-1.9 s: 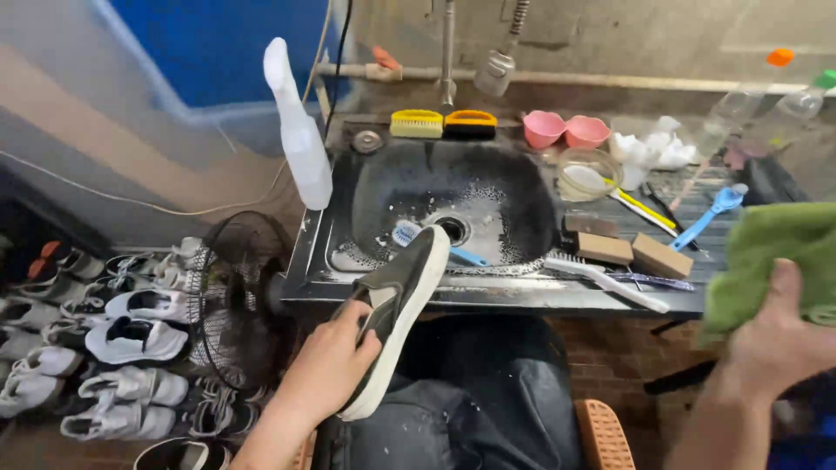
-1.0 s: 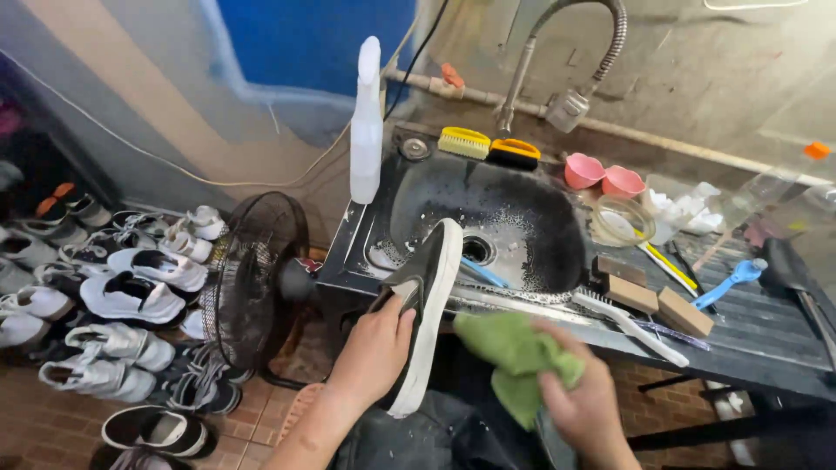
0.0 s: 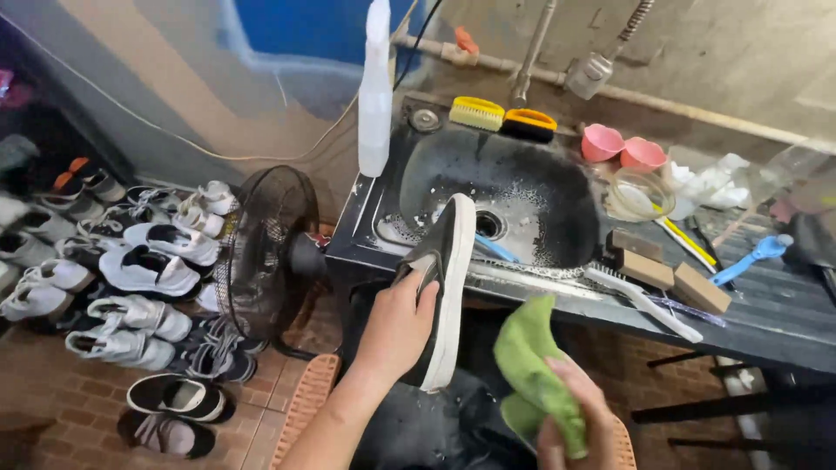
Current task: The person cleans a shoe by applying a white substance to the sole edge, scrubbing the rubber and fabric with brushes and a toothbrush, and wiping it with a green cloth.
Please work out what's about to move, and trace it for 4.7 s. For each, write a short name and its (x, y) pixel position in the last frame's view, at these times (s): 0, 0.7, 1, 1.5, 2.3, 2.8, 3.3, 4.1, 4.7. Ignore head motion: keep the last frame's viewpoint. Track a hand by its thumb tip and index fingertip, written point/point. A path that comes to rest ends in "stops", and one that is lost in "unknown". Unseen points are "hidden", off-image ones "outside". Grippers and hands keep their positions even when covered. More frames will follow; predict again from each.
dark slip-on shoe with white sole: (440, 287) (434, 303) (430, 309) (444, 310) (448, 313) (495, 271) (478, 288) (463, 290) (456, 285)
green cloth: (536, 369) (492, 219) (476, 250) (551, 311) (530, 384) (488, 399) (485, 397) (560, 354) (492, 229)
left hand: (434, 285)/(430, 295) (427, 359)/(435, 357) (418, 356)/(426, 352) (422, 364)/(438, 348) (428, 315)/(406, 364) (509, 292)/(477, 314) (489, 267)/(438, 228) (457, 237)/(467, 197) (456, 237)/(476, 202)
right hand: (550, 417)/(567, 381) (523, 235)/(506, 201) (495, 280)/(483, 245) (578, 298)/(557, 273) (532, 359)/(541, 341) (499, 382)/(527, 354) (495, 378)/(520, 352) (561, 351)/(589, 325) (507, 238)/(479, 222)

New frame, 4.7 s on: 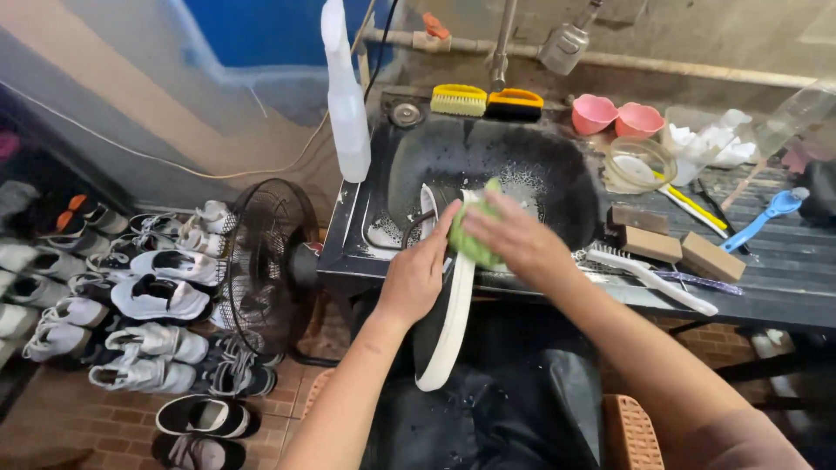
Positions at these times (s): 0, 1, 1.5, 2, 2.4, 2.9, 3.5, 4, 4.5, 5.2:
dark slip-on shoe with white sole: (445, 295) (453, 295) (453, 294) (467, 304) (472, 306) (447, 286) (454, 351) (446, 353) (423, 341) (505, 328)
green cloth: (478, 230) (550, 397) (468, 435) (482, 318) (515, 311) (488, 373) (542, 304) (562, 357) (650, 415) (813, 279)
long white brush: (650, 279) (650, 279) (650, 279) (650, 279) (650, 279) (650, 279) (650, 279) (650, 279) (650, 279) (631, 267)
left hand: (439, 245)/(456, 205) (436, 235)/(442, 179) (445, 227)/(435, 178) (474, 236)/(443, 229) (463, 252)/(458, 259) (419, 276)/(419, 269) (437, 392)/(416, 339) (423, 397)/(416, 329) (404, 367)/(387, 323) (505, 307)/(481, 323)
right hand: (495, 236)/(463, 225) (571, 392)/(551, 378) (489, 447)/(455, 438) (500, 358)/(472, 312) (543, 318)/(548, 271) (509, 412)/(490, 393) (573, 276)/(526, 236) (585, 409)/(589, 352) (735, 404)/(692, 371) (652, 274)/(672, 268)

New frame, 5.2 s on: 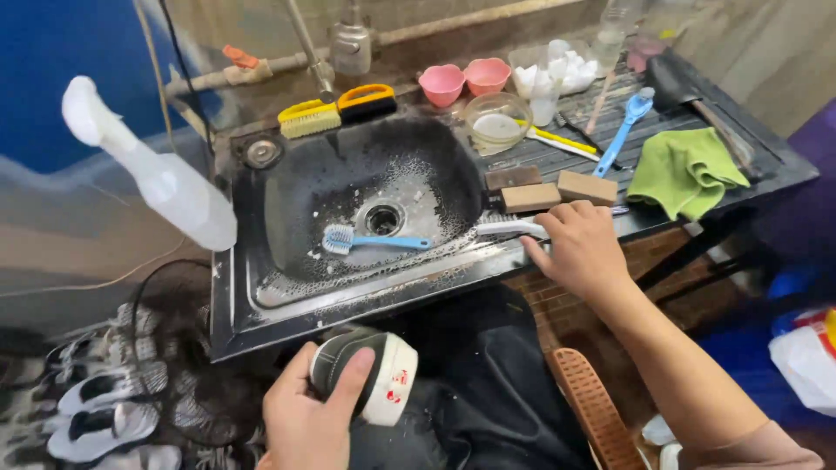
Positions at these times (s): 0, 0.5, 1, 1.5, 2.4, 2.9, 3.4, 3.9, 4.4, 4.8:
dark slip-on shoe with white sole: (372, 376) (329, 436) (337, 451) (343, 447) (349, 458) (349, 465) (337, 454) (369, 466) outside (348, 388)
long white brush: (520, 227) (510, 259) (432, 343) (415, 433) (424, 429) (440, 381) (403, 426) (433, 322) (500, 334) (504, 324)
left hand: (364, 355)/(347, 382) (304, 403)/(309, 428) (310, 425)/(306, 457) (312, 427)/(312, 460) (316, 436)/(318, 469) (316, 441)/outside (337, 440)/outside (346, 453)/outside outside (321, 442)/(316, 448)
right hand: (525, 238)/(541, 225) (522, 266)/(521, 269) (379, 345)/(416, 364) (355, 408)/(386, 418) (357, 431)/(403, 431) (372, 394)/(420, 409) (331, 439)/(379, 429) (363, 351)/(409, 359) (457, 304)/(506, 336) (502, 310)/(525, 349)

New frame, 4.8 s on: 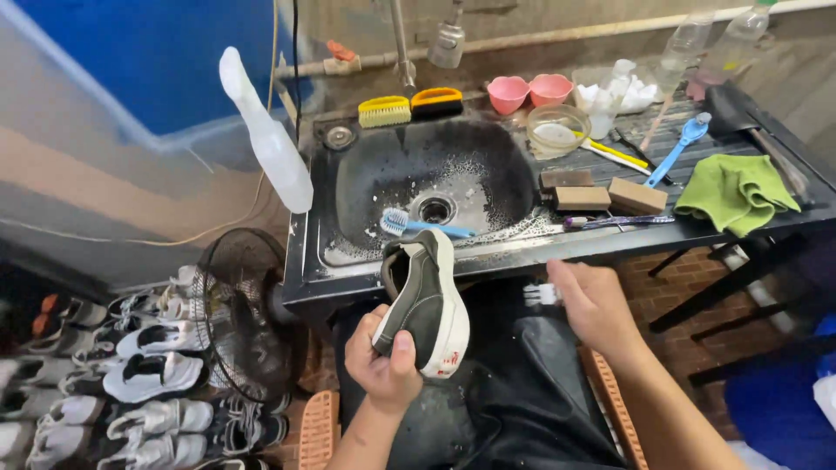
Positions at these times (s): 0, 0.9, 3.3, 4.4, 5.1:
dark slip-on shoe with white sole: (425, 304) (417, 303) (430, 317) (440, 316) (440, 298)
long white brush: (549, 295) (490, 234) (610, 164) (604, 178) (604, 178)
left hand: (402, 338)/(391, 351) (397, 352)/(392, 362) (385, 346)/(383, 335) (390, 342)/(409, 329) (397, 319)/(423, 296)
right hand: (555, 269)/(572, 304) (458, 218)/(492, 235) (641, 176)/(643, 179) (480, 333)/(465, 304) (627, 205)/(639, 189)

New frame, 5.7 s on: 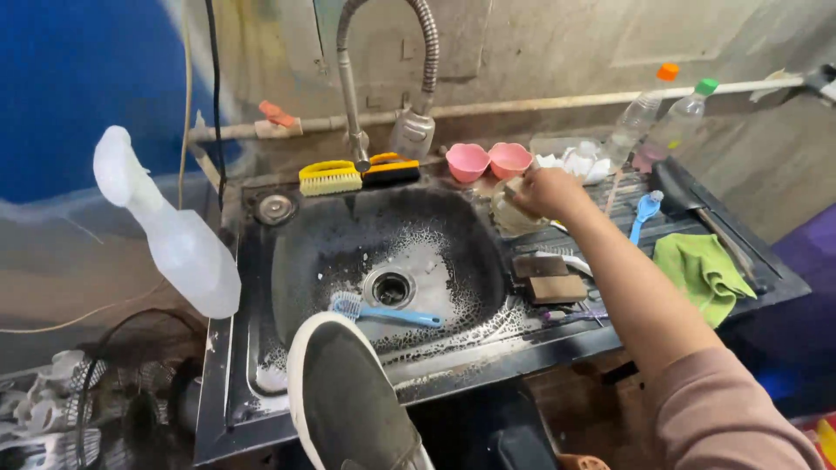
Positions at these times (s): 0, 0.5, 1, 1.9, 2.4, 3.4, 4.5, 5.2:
dark slip-on shoe with white sole: hidden hidden (378, 422) (375, 455) outside outside outside (346, 463)
wooden block brush: (525, 198) (518, 191) (497, 198) outside outside (402, 393) outside outside
right hand: (512, 197)/(526, 189) (513, 196)/(523, 192) (501, 207)/(501, 186) outside outside (404, 426)/(397, 385) outside outside

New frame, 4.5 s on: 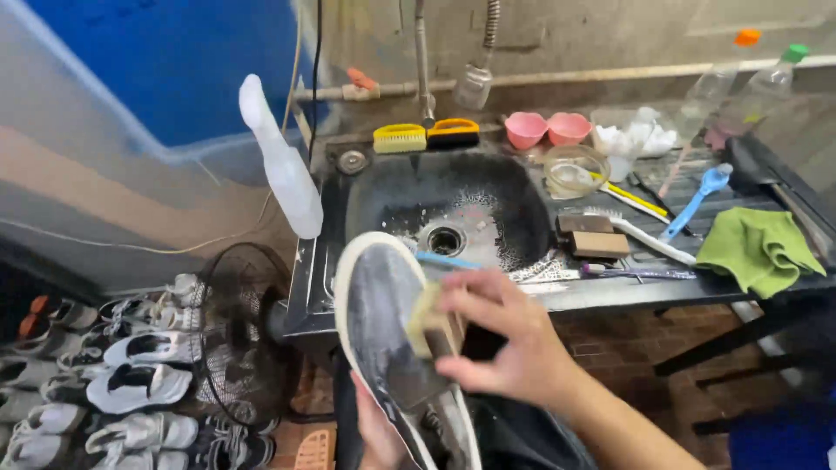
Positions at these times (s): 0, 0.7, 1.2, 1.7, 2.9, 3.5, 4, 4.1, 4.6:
dark slip-on shoe with white sole: (398, 352) (403, 337) (416, 336) (409, 341) (436, 356) (435, 367) (381, 363) (408, 377) (396, 370)
wooden block brush: (436, 325) (446, 360) (455, 380) (458, 363) (449, 263) (442, 238) (430, 376) (434, 301) (422, 294)
left hand: (354, 371)/(415, 333) (354, 354)/(401, 341) (375, 356)/(395, 314) (370, 364)/(385, 316) (387, 371)/(405, 326) (382, 373)/(409, 340) (340, 382)/(395, 344) (354, 396)/(398, 361) (350, 382)/(419, 353)
right hand: (436, 365)/(437, 305) (448, 421)/(435, 376) (468, 439)/(449, 404) (473, 419)/(453, 385) (443, 302)/(433, 261) (433, 272)/(426, 231) (439, 436)/(421, 385) (434, 336)/(430, 294) (420, 340)/(425, 283)

